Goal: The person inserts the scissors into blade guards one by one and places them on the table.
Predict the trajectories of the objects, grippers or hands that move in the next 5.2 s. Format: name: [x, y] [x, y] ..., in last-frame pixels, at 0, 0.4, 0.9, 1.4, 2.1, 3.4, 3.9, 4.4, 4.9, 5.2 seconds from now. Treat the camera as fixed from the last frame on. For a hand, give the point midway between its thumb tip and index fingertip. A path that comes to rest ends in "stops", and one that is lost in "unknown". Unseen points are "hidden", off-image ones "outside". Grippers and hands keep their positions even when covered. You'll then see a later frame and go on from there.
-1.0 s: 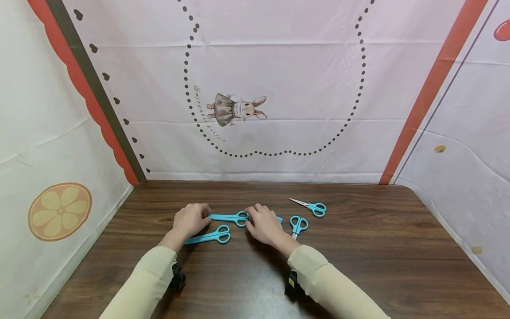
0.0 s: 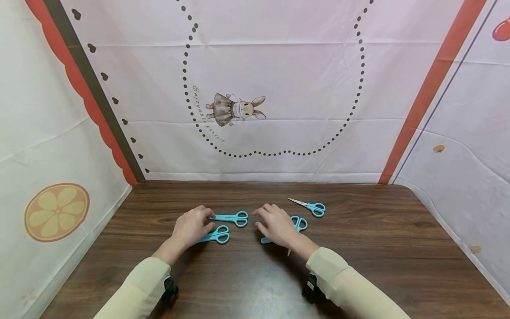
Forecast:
blue-handled scissors: [300, 224] [300, 224] [300, 224] [300, 224] [300, 224] [300, 224] [300, 224] [300, 224] [293, 231] [293, 232]
left hand: [211, 223] [216, 226] [223, 228] [234, 234] [248, 236] [261, 234] [263, 238] stops
right hand: [251, 220] [257, 217] [267, 212] [279, 204] [287, 207] [295, 217] [294, 221] [294, 224] stops

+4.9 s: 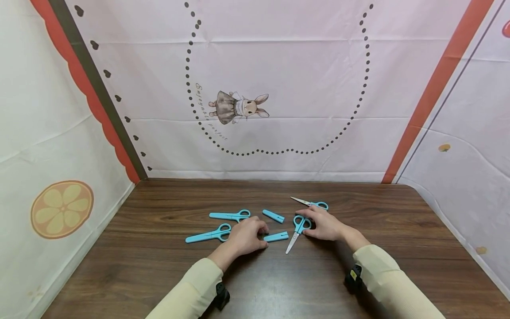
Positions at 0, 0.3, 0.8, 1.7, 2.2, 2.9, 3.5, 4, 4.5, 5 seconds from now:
blue blade guard: [276, 237] [275, 237] [275, 237] [272, 235] [270, 233] [270, 232] [267, 230] [264, 228] [260, 227] [257, 225]
left hand: [265, 241] [265, 240] [263, 239] [261, 235] [260, 236] [260, 233] [257, 231] [252, 230] [249, 229] [245, 227]

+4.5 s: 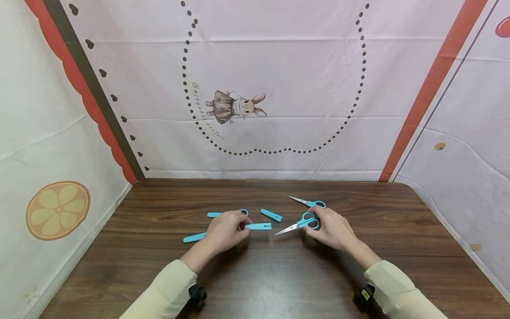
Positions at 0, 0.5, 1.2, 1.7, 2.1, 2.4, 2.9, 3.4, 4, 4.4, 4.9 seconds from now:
blue-handled scissors: [298, 224] [297, 221] [293, 218] [291, 218] [289, 219] [287, 219] [285, 219] [284, 220] [282, 222] stops
right hand: [304, 222] [304, 219] [302, 217] [298, 216] [296, 218] [295, 218] [292, 218] [291, 220] [288, 221] stops

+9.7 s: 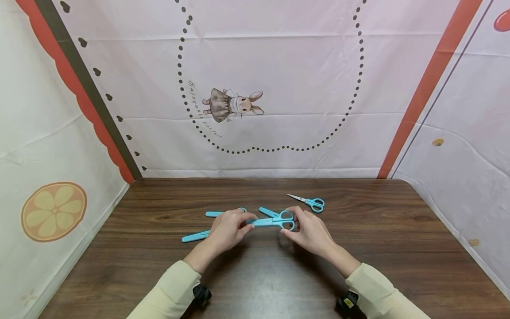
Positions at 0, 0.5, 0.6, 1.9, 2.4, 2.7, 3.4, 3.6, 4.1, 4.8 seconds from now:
blue blade guard: [261, 222] [261, 222] [262, 223] [259, 226] [258, 228] [258, 230] [260, 231] stops
left hand: [253, 224] [254, 225] [254, 224] [250, 228] [250, 230] [250, 231] [250, 234] stops

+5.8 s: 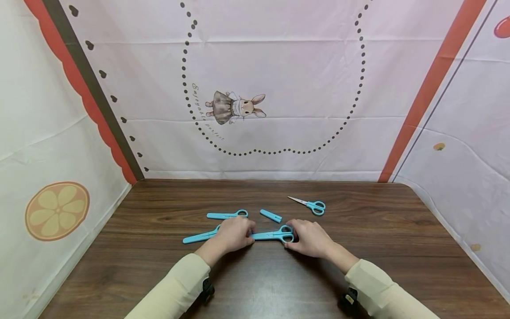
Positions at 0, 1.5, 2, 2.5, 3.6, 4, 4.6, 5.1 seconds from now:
left hand: [251, 238] [250, 238] [248, 239] [246, 238] [254, 218] [254, 215] [257, 212] [260, 209]
right hand: [283, 236] [283, 238] [282, 237] [283, 233] [289, 223] [293, 220] [301, 214] [305, 210]

